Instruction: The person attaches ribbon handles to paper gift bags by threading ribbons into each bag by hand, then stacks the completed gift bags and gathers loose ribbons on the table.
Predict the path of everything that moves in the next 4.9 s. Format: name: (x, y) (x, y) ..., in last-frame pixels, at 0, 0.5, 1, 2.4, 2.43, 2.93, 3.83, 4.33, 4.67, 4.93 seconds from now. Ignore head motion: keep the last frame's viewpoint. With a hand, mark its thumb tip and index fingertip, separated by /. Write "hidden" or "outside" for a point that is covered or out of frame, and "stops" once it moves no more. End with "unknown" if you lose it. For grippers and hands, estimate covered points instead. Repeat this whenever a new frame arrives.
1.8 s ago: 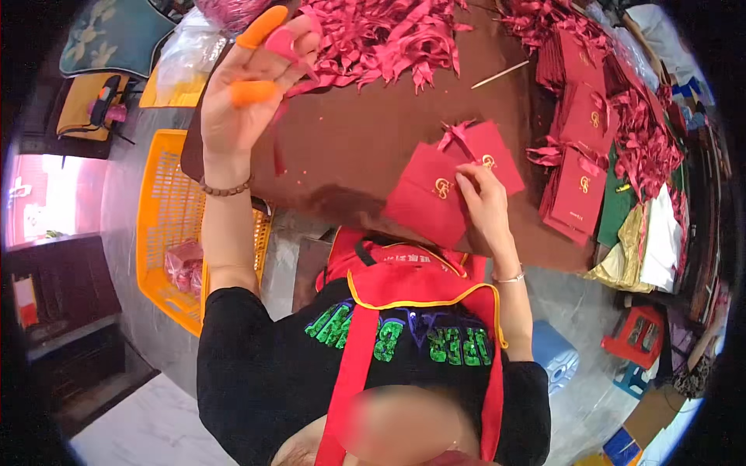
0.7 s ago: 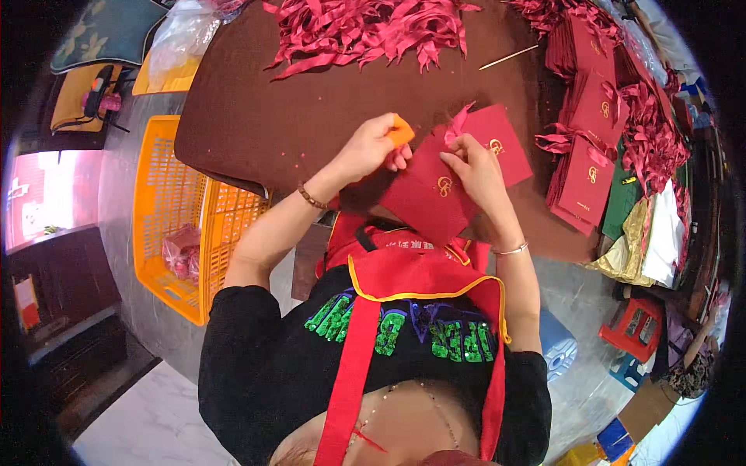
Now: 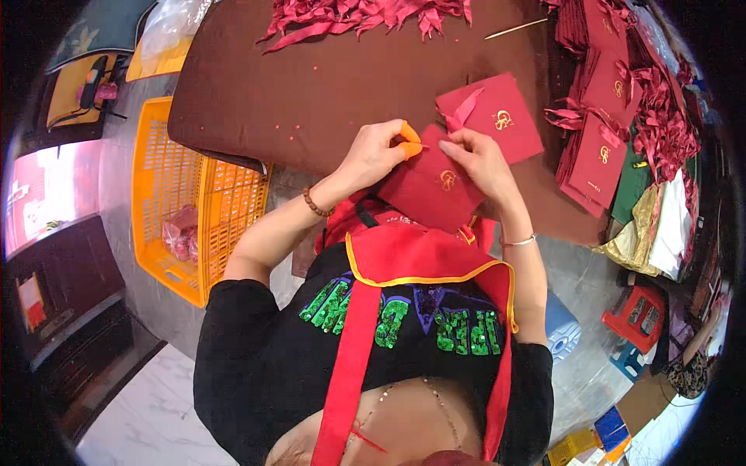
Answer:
red satin ribbon: hidden hidden hidden hidden hidden hidden hidden hidden (373, 185) (391, 173)
left hand: (413, 148)/(412, 144) (423, 146)/(421, 141) (430, 147)/(429, 141) (431, 149)/(433, 125) (431, 148)/(432, 122) (429, 141)/(429, 114) (432, 151)/(439, 120) (440, 155)/(451, 131) (433, 154)/(433, 128) (431, 141)/(427, 135)
right hand: (448, 145)/(447, 143) (454, 140)/(444, 144) (454, 144)/(443, 141) (453, 152)/(445, 141) (453, 152)/(445, 142) (455, 153)/(446, 143) (454, 151)/(443, 142) (453, 156)/(446, 143) (450, 162)/(451, 149) (442, 165)/(452, 149)

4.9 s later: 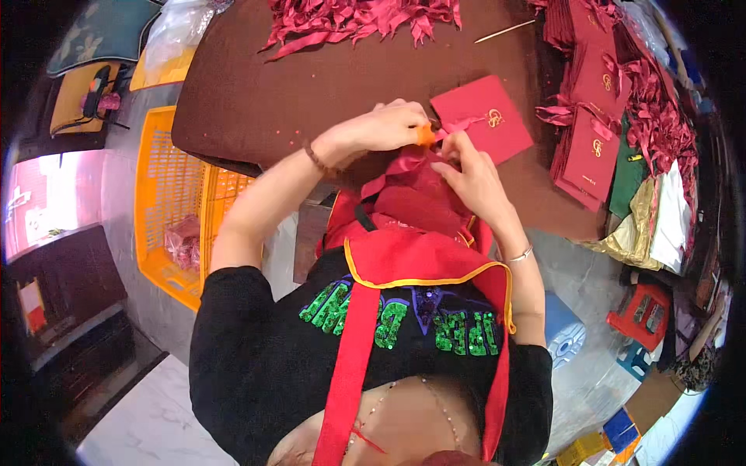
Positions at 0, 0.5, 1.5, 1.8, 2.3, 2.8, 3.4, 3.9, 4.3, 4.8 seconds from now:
red paper gift bag with gold logo: (422, 196) (418, 196) (429, 197) (429, 200) (423, 195) (429, 200) (430, 197) (433, 202) stops
red satin ribbon: (388, 175) (387, 184) (392, 181) (363, 173) (419, 142) (411, 166) (408, 166) (422, 178) (425, 166) (423, 164)
left hand: (427, 142)/(423, 138) (415, 160)/(418, 163) (368, 217)/(381, 163) (306, 195)/(316, 171) (396, 154)/(420, 123) (401, 162)/(424, 152) (399, 127)/(401, 114) (435, 187)/(445, 177) (448, 199)/(452, 185) (449, 193)/(451, 183)
right hand: (437, 165)/(447, 149) (433, 174)/(443, 162) (443, 166)/(441, 151) (434, 164)/(434, 151) (436, 170)/(436, 153) (457, 184)/(465, 167) (478, 178)/(476, 182) (474, 184)/(474, 183) stops

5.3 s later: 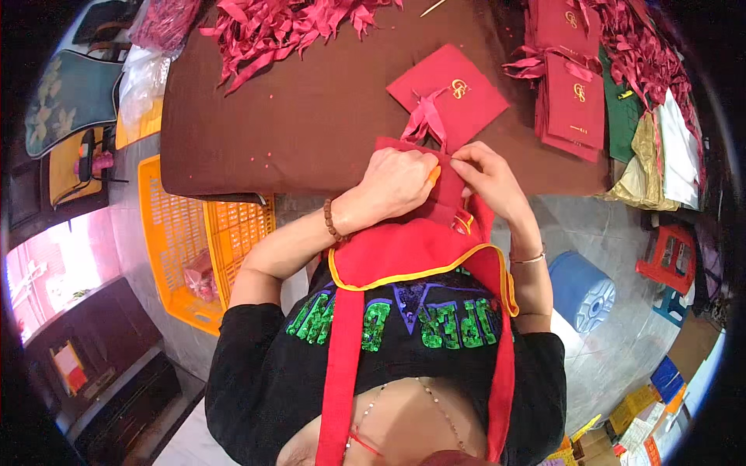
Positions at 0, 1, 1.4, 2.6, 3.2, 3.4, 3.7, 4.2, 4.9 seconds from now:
red paper gift bag with gold logo: (424, 191) (422, 187) (423, 191) (419, 196) (409, 197) (402, 197) (401, 196) (405, 196) (395, 190)
red satin ribbon: (387, 162) (370, 177) (361, 182) hidden (384, 200) (384, 201) (382, 204) (387, 202) (404, 200)
left hand: (434, 174)/(423, 171) (433, 178)/(430, 178) (429, 171)/(420, 171) (428, 174)/(424, 159) (421, 165)/(416, 161) (420, 153)/(411, 155) (429, 166)/(420, 165) (430, 164)/(427, 163) (397, 123)/(396, 97)
right hand: (457, 164)/(453, 161) (458, 171)/(455, 169) (449, 176)/(451, 166) (448, 174)/(449, 162) (439, 181)/(439, 167) (438, 179)/(441, 165) (438, 181)/(446, 169) (435, 181)/(440, 170) (433, 183)/(435, 173)

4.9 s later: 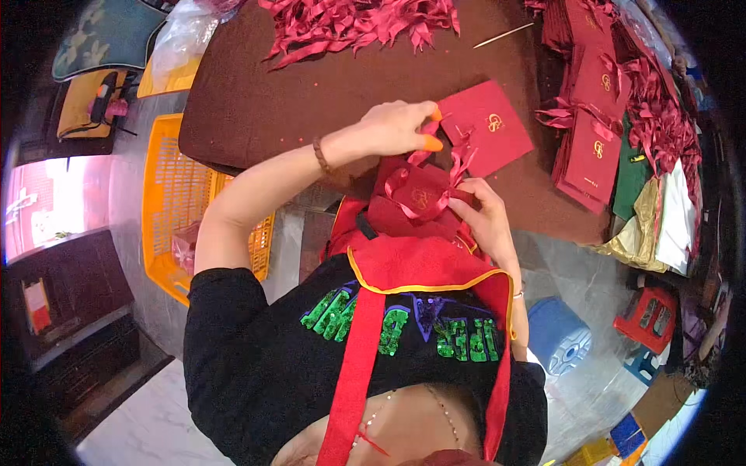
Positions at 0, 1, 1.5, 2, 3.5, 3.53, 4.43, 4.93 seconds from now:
red paper gift bag with gold logo: (413, 203) (410, 204) (443, 178) (539, 104) (600, 144) stops
red satin ribbon: (424, 213) (426, 202) (491, 145) hidden (613, 92) stops
red paper gift bag with gold logo: hidden hidden hidden (469, 150) (469, 150) (469, 150) (469, 150) (450, 163)
red satin ribbon: hidden hidden hidden hidden hidden hidden (439, 82) (390, 93)
left hand: (431, 141)/(435, 116) (462, 159)/(452, 158) (414, 78)/(428, 75) (529, 115)/(551, 78) (412, 12)/(407, 6) (411, 14)/(407, 9) (426, 74)/(427, 67) (384, 66)/(388, 56)
right hand: (452, 203)/(455, 195) (434, 211)/(460, 172) (464, 194)/(501, 157) (552, 179)/(577, 169) (491, 127)/(500, 111) (490, 128)/(499, 112) (503, 139)/(514, 126) (493, 153)/(504, 142)

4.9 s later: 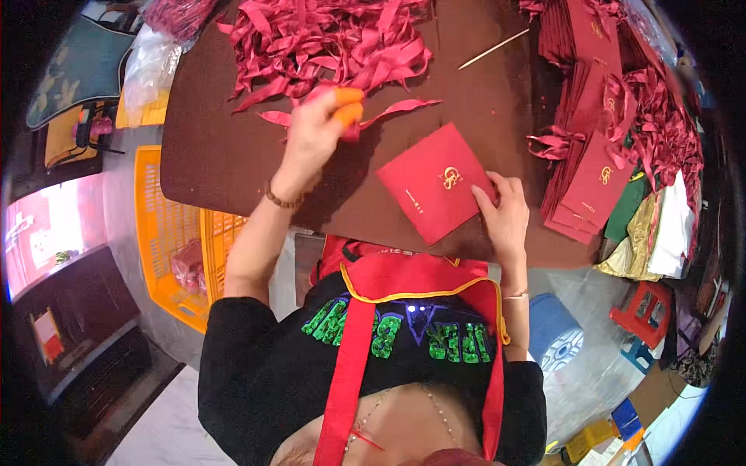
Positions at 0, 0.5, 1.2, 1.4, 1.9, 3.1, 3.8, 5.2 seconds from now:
red paper gift bag with gold logo: (437, 182) (431, 233) stops
red satin ribbon: (347, 126) (358, 175) (353, 170) stops
left hand: (356, 109)/(360, 94) (404, 217)/(402, 211) (407, 217)/(408, 210) (421, 217)/(423, 199) (422, 214)/(428, 179) (422, 213)/(431, 179) (423, 213)/(425, 194) (414, 214)/(418, 208)
right hand: (478, 189)/(491, 175) (446, 210)/(450, 196) (451, 202)/(439, 204) (447, 204)/(436, 203) (447, 211)/(435, 208) (447, 212)/(435, 207) stops

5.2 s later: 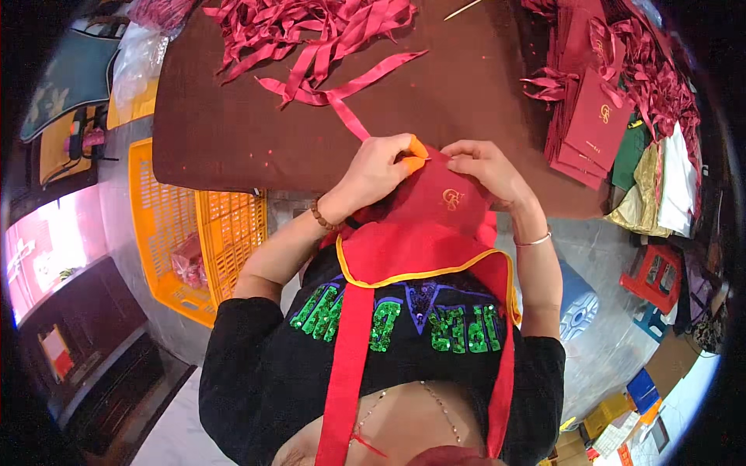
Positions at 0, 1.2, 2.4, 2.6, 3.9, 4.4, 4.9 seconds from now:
red satin ribbon: (352, 120) (350, 115) (362, 121) (361, 121) (385, 164) (406, 166) (381, 153)
left hand: (415, 162)/(418, 156) (412, 149)/(414, 144) (428, 162)/(434, 126) (428, 164)/(439, 134) (427, 167)/(426, 169) (444, 115)/(443, 112) (335, 148)/(348, 140)
right hand: (451, 164)/(441, 159) (451, 158)/(439, 155) (452, 162)/(437, 158) (450, 162)/(435, 158) (444, 188)/(448, 173) (448, 175)/(450, 157) (447, 175)/(450, 152)

